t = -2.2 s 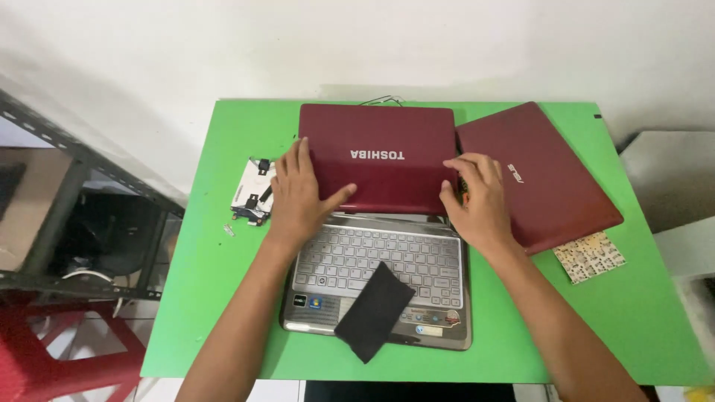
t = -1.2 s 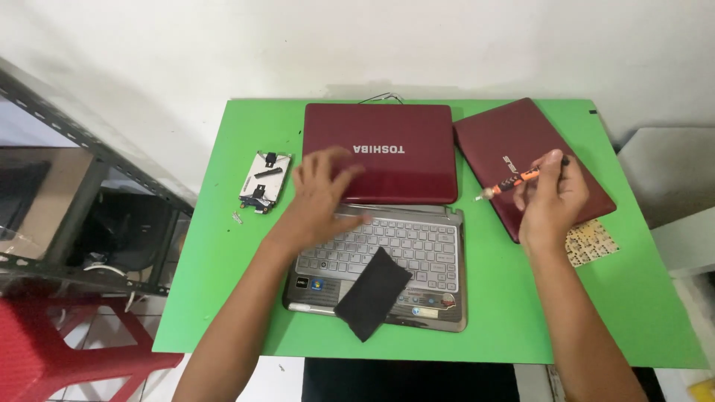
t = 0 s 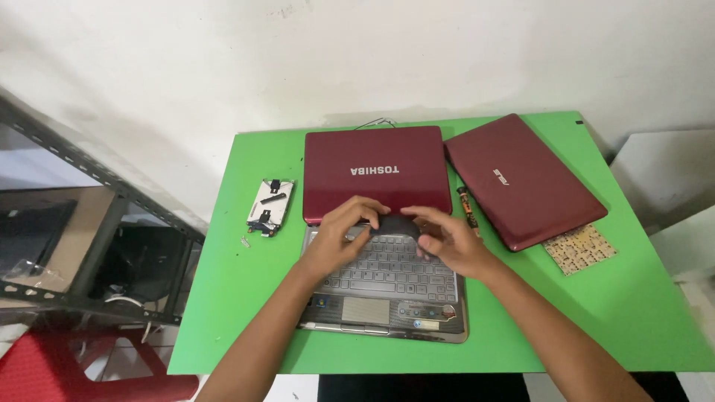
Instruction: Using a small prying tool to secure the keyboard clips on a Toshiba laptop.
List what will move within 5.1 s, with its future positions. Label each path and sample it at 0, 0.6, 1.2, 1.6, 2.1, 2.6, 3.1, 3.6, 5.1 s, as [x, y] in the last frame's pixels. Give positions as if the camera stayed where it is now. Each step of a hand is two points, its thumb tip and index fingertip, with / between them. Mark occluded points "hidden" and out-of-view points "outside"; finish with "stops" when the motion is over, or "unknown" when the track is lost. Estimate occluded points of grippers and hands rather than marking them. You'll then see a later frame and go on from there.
black flexible sheet: [395, 227] [430, 209] [428, 235] [406, 257] [426, 245] [434, 243] [439, 237] [447, 238] [447, 240]
silver laptop base with keyboard: [384, 278] [384, 278] [384, 278] [384, 278] [384, 278] [384, 278] [384, 278] [378, 281] [364, 283]
left hand: [379, 228]/[378, 227] [380, 254]/[378, 234] [377, 255]/[378, 237] [373, 252]/[372, 236] [385, 267]/[390, 235] [388, 270]/[390, 234] [384, 259]/[388, 234] [382, 259]/[382, 241] [396, 276]/[398, 241]
right hand: [414, 240]/[405, 212] [444, 223]/[428, 196] [436, 249]/[430, 243] [405, 270]/[401, 261] [422, 249]/[420, 243] [427, 246]/[426, 238] [430, 240]/[433, 237] [438, 242]/[444, 237] [438, 248]/[439, 241]

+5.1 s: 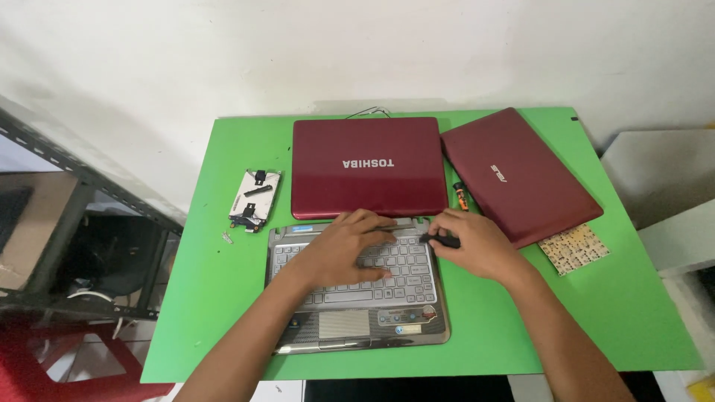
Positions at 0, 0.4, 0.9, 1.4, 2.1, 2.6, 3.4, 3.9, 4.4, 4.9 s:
black flexible sheet: [442, 239] [446, 236] [445, 238] [445, 261] [445, 267] [446, 295] [445, 313] [434, 317] [430, 307] [438, 298]
right hand: [434, 248]/[435, 241] [439, 241]/[440, 234] [437, 245]/[439, 240] [440, 266]/[438, 257] [437, 276]/[434, 269] [443, 309]/[443, 299] [438, 333]/[435, 324] [429, 334]/[427, 323] [421, 326]/[420, 316] [427, 317]/[429, 306]

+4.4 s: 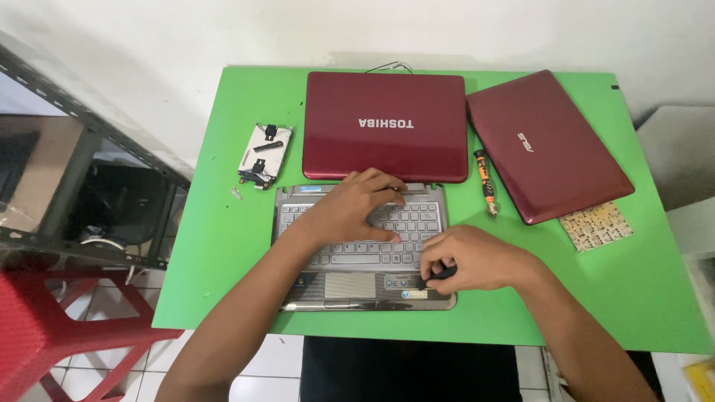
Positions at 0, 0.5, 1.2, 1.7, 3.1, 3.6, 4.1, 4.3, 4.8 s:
black flexible sheet: [440, 274] [449, 265] [458, 244] [455, 249] [452, 252] [459, 236] [457, 241] [458, 240] [454, 236]
right hand: [430, 292]/[429, 282] [436, 283]/[439, 273] [447, 256]/[445, 249] [443, 260]/[444, 252] [439, 266]/[449, 259] [443, 247]/[457, 242] [445, 251]/[452, 248] [443, 252]/[450, 247] [438, 247]/[454, 240]

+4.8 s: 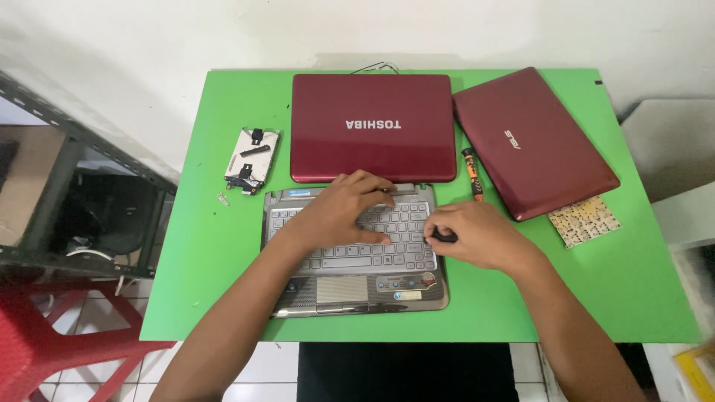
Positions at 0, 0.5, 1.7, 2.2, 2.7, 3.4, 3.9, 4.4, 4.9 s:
black flexible sheet: [444, 236] [437, 216] [426, 203] [435, 210] [432, 213] [440, 196] [430, 205] [426, 216] [425, 221]
left hand: [389, 245]/[393, 207] [390, 246]/[392, 207] [377, 223]/[380, 200] [369, 214]/[369, 199] [371, 220]/[375, 197] stops
right hand: [429, 247]/[444, 240] [425, 222]/[428, 213] [412, 200]/[411, 193] [424, 215]/[423, 210] [420, 215]/[422, 210] [426, 198]/[430, 195] [416, 209]/[420, 204] [413, 218]/[417, 215] [413, 221]/[420, 221]

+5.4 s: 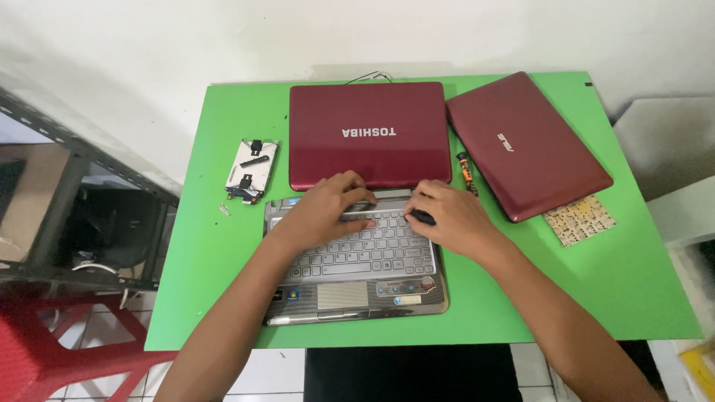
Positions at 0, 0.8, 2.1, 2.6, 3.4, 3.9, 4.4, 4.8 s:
black flexible sheet: [422, 218] [423, 220] [425, 235] [429, 247] [441, 244] [437, 253] [419, 259] [430, 254]
right hand: [411, 219]/[417, 216] [412, 222]/[416, 220] [414, 242]/[419, 239] [417, 254]/[421, 253] [429, 256]/[435, 251] [425, 263]/[431, 263] [407, 263]/[411, 263] [419, 262]/[420, 261]

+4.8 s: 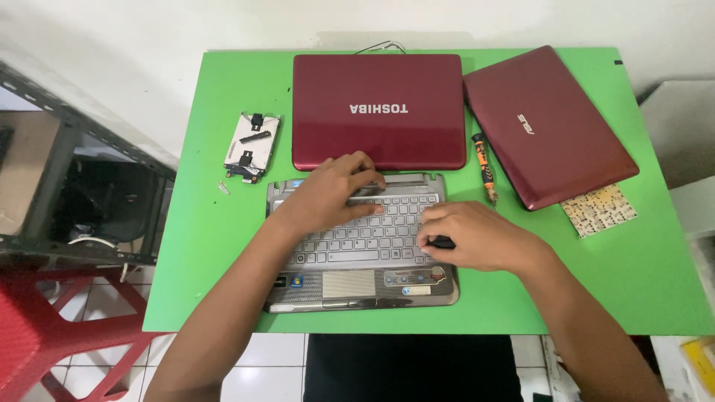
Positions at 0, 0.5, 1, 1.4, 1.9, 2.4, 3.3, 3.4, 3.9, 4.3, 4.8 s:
black flexible sheet: [440, 242] [430, 231] [433, 239] [434, 231] [428, 220] [424, 224] [429, 246] [429, 245] [418, 236] [430, 230] [422, 230]
right hand: [428, 250]/[429, 249] [416, 234]/[419, 231] [420, 251]/[420, 243] [423, 240]/[422, 232] [422, 231]/[430, 231] [415, 235]/[423, 240] [417, 246]/[423, 246] [416, 246]/[424, 246] [405, 236]/[409, 236] [418, 235]/[418, 229] [410, 230]/[415, 228]

